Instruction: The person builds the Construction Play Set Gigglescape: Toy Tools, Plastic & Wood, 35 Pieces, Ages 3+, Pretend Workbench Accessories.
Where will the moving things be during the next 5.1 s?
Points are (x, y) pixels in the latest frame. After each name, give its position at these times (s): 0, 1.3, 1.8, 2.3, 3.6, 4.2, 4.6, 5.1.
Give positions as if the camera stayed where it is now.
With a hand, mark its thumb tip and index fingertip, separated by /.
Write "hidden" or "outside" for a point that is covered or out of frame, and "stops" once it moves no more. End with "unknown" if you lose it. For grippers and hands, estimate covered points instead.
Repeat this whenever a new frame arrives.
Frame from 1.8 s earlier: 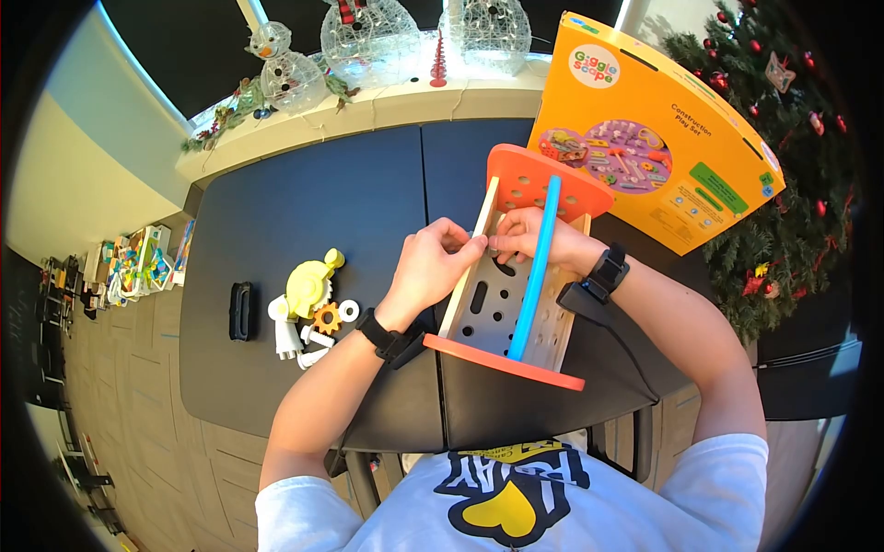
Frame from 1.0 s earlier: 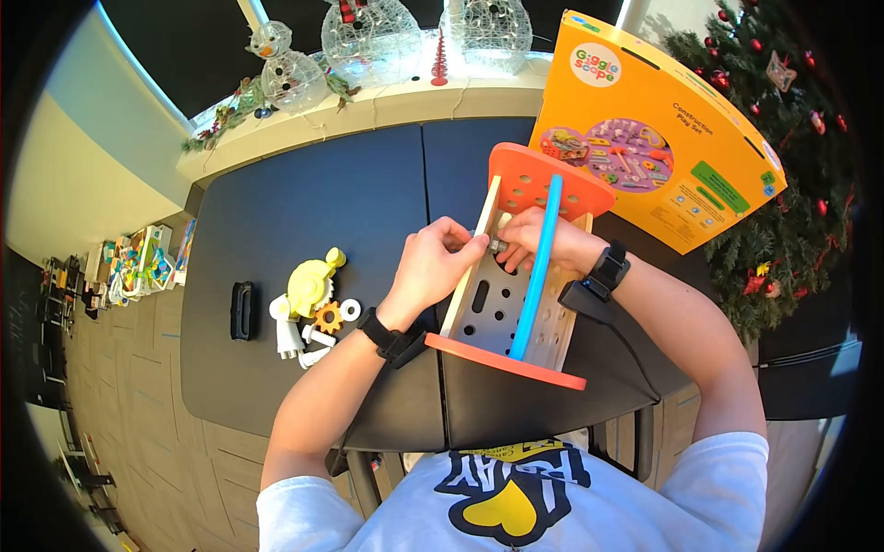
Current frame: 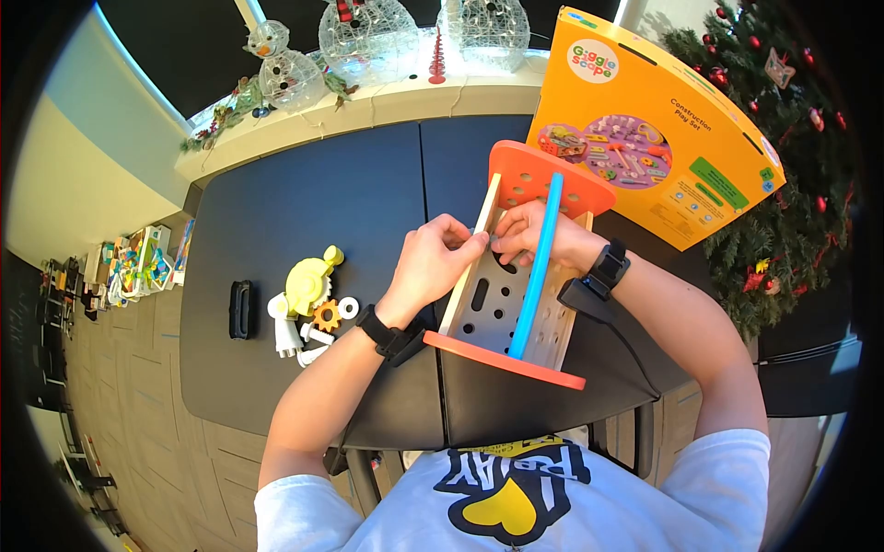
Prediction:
wooden toy toolbox with orange ends: (522, 273) (522, 274) (522, 274) (521, 274) (512, 265) (488, 276) (483, 232) (493, 218)
gray toy bolt: hidden (496, 246) (498, 245) hidden (503, 239) (502, 245) (505, 155) (539, 210)
right hand: (493, 241)/(496, 241) (486, 236)/(494, 245) (488, 230)/(494, 252) (486, 237)/(493, 254) (613, 202)/(606, 189) (586, 194)/(563, 228) (627, 164)/(579, 179) (618, 240)/(602, 188)

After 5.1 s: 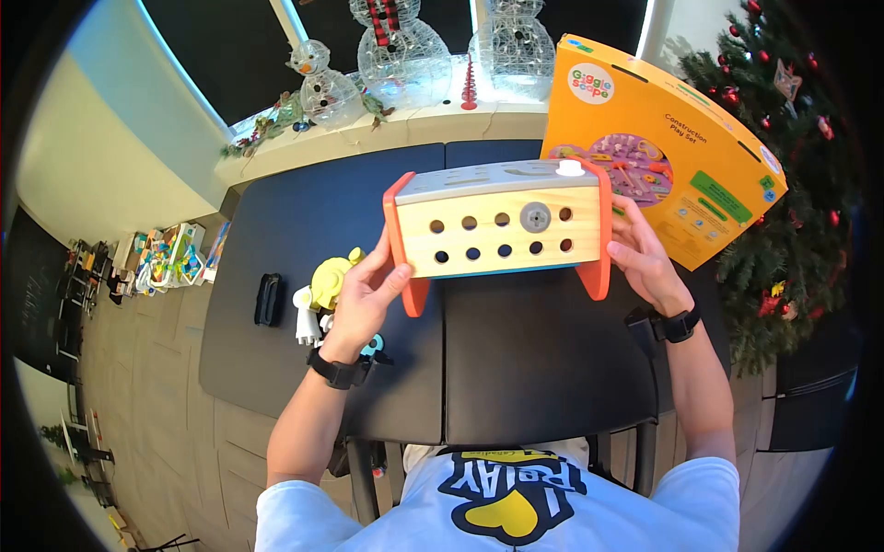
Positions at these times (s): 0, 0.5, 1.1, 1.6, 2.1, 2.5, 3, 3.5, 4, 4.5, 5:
wooden toy toolbox with orange ends: (497, 225) (504, 240) stops
gray toy bolt: (535, 217) (538, 269) (532, 286) stops
orange toy gear: (346, 310) (346, 310) (346, 310) (346, 310) (343, 310) (342, 314) (355, 331) (446, 343) (485, 323) (489, 312) (493, 307)
white toy bolt: (328, 342) (328, 342) (328, 342) (328, 348) (316, 340) (316, 326) (353, 332) (446, 327) (484, 311) stops
left hand: (408, 269)/(396, 225) (415, 314)/(410, 259) (328, 335)/(324, 321) (320, 359)/(318, 349) (311, 351)/(306, 338) (314, 339)/(306, 323) (365, 348)/(344, 309) (441, 355)/(434, 334) (476, 333)/(482, 280) (481, 327)/(506, 252) (484, 320)/(512, 250)
right hand: (608, 244)/(597, 199) (596, 283)/(596, 242) (598, 268)/(602, 242) (361, 342)/(355, 316) (356, 319)/(346, 286) (355, 327)/(337, 295) (374, 351)/(355, 328) (456, 362)/(449, 325) (495, 335)/(490, 312) (497, 326)/(492, 303) (499, 318)/(490, 299)

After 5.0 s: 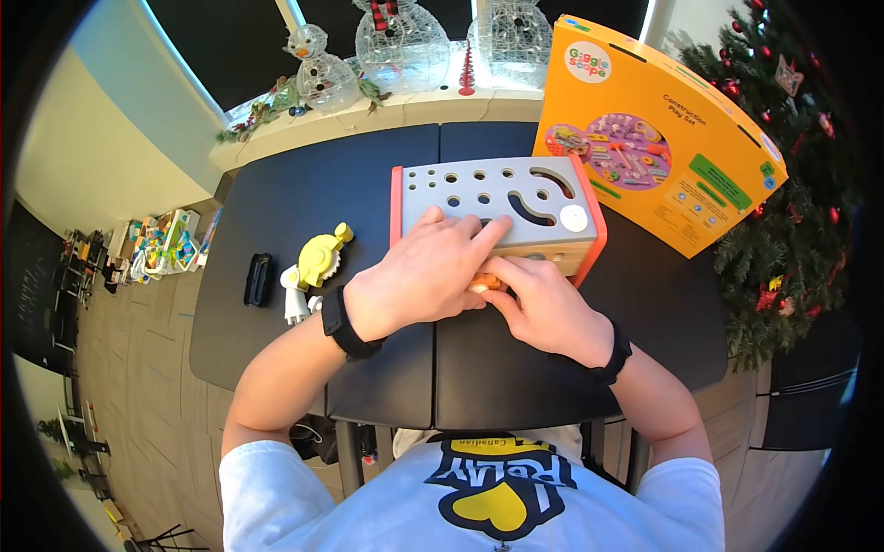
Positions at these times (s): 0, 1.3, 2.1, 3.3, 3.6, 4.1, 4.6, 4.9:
wooden toy toolbox with orange ends: (495, 218) (494, 215) (481, 216) (468, 225) (468, 226) (478, 221) (460, 221) (450, 228)
orange toy gear: (485, 282) (489, 262) (450, 266) (450, 266) (450, 266) (473, 265) (486, 262) (486, 262)
white toy bolt: (478, 288) (476, 271) (453, 276) (453, 276) (453, 276) (477, 273) (488, 271) (488, 271)
white toy bolt: (315, 304) (315, 304) (315, 304) (315, 304) (315, 304) (315, 304) (314, 306) (329, 258)
yellow toy circular saw: (318, 261) (318, 261) (318, 261) (390, 172) (386, 179) (421, 168) stops
left hand: (475, 297)/(504, 224) (471, 285)/(495, 225) (300, 283)/(281, 265) (398, 188)/(382, 128) (400, 192)/(379, 134) (333, 219)/(332, 186) (312, 314)/(313, 296) (333, 276)/(327, 261)
right hand: (490, 294)/(482, 274) (503, 284)/(507, 262) (545, 226)/(539, 192) (530, 231)/(523, 194) (531, 230)/(523, 196) (550, 212)/(540, 186) (508, 227)/(508, 192) (515, 227)/(516, 196)

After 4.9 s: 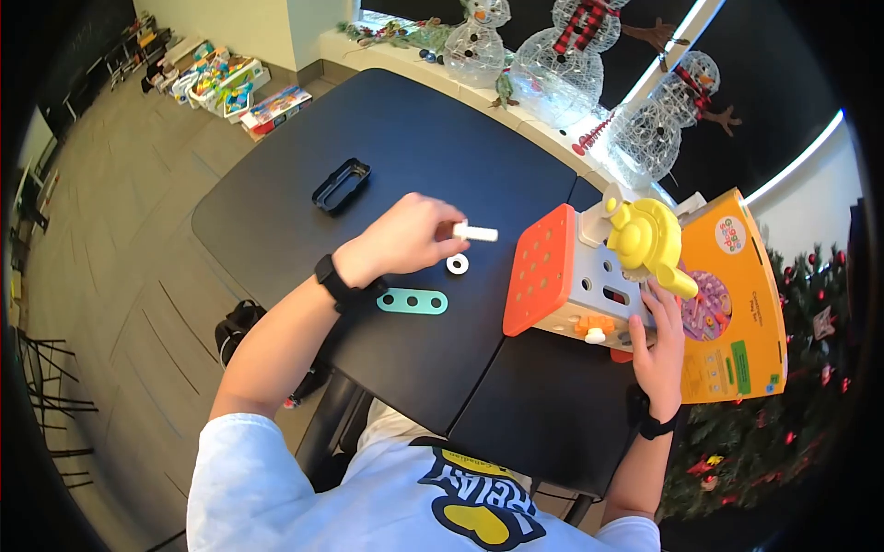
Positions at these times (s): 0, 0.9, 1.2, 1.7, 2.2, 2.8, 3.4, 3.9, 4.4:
wooden toy toolbox with orange ends: (580, 280) (587, 281) (600, 290) (605, 294) (612, 294) (600, 310) (614, 316) (632, 321) (632, 321)
gray toy bolt: hidden hidden (630, 339) (630, 340) (657, 299) (644, 287) stops
orange toy gear: (594, 327) (594, 327) (594, 327) (588, 325) (615, 275) (606, 267) stops
white toy bolt: (595, 335) (595, 335) (595, 335) (589, 333) (620, 275) (613, 259) stops
white toy bolt: (475, 232) (549, 233) (545, 232) (539, 229) (545, 223) (535, 277) (540, 281) (540, 281) hidden
yellow toy circular saw: (644, 239) (644, 239) (644, 239) (618, 223) (628, 164) (587, 197) (576, 198) stops
white toy nut: (457, 264) hidden hidden hidden hidden hidden (458, 263) (554, 267) (572, 313)
left hand: (462, 249)/(459, 230) (546, 236)/(546, 230) (507, 287)/(514, 257) (530, 311)/(543, 253) (553, 263)/(547, 254) (550, 254)/(524, 290) (461, 275)/(470, 256) (556, 285)/(570, 253) (573, 327)/(594, 301)
right hand: (636, 318)/(646, 296) (636, 322)/(645, 298) (678, 338)/(692, 317) (680, 339)/(652, 323) (684, 330)/(663, 320) (674, 317)/(653, 323) (680, 336)/(684, 318) (599, 326)/(602, 297) (577, 320)/(572, 298)

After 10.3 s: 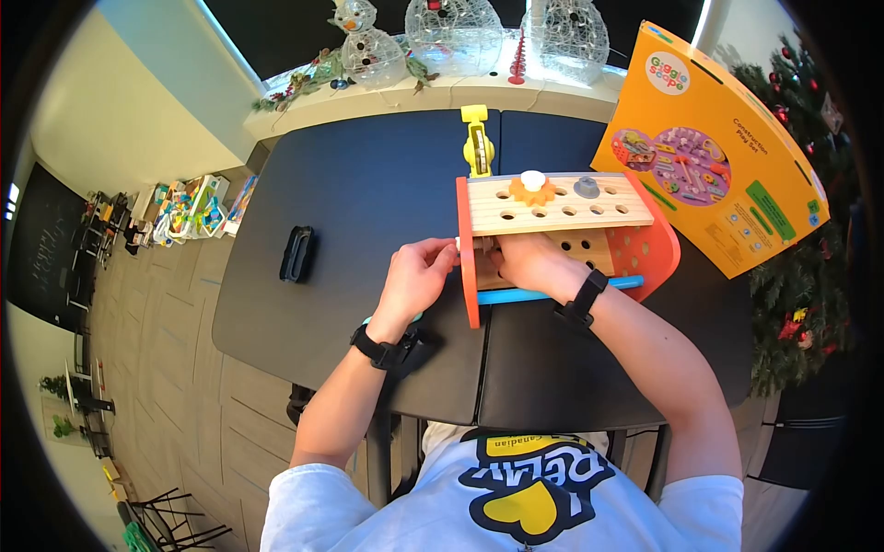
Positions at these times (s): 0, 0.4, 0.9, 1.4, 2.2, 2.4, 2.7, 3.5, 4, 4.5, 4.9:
right hand: (495, 253)/(488, 239) (496, 251)/(489, 238) (495, 252)/(487, 236) (484, 255)/(484, 239) (490, 259)/(487, 240) (493, 259)/(489, 241) (488, 253)/(484, 240) (482, 246)/(484, 234) (490, 251)/(484, 237) (488, 239)/(485, 228) (570, 270)/(563, 249)

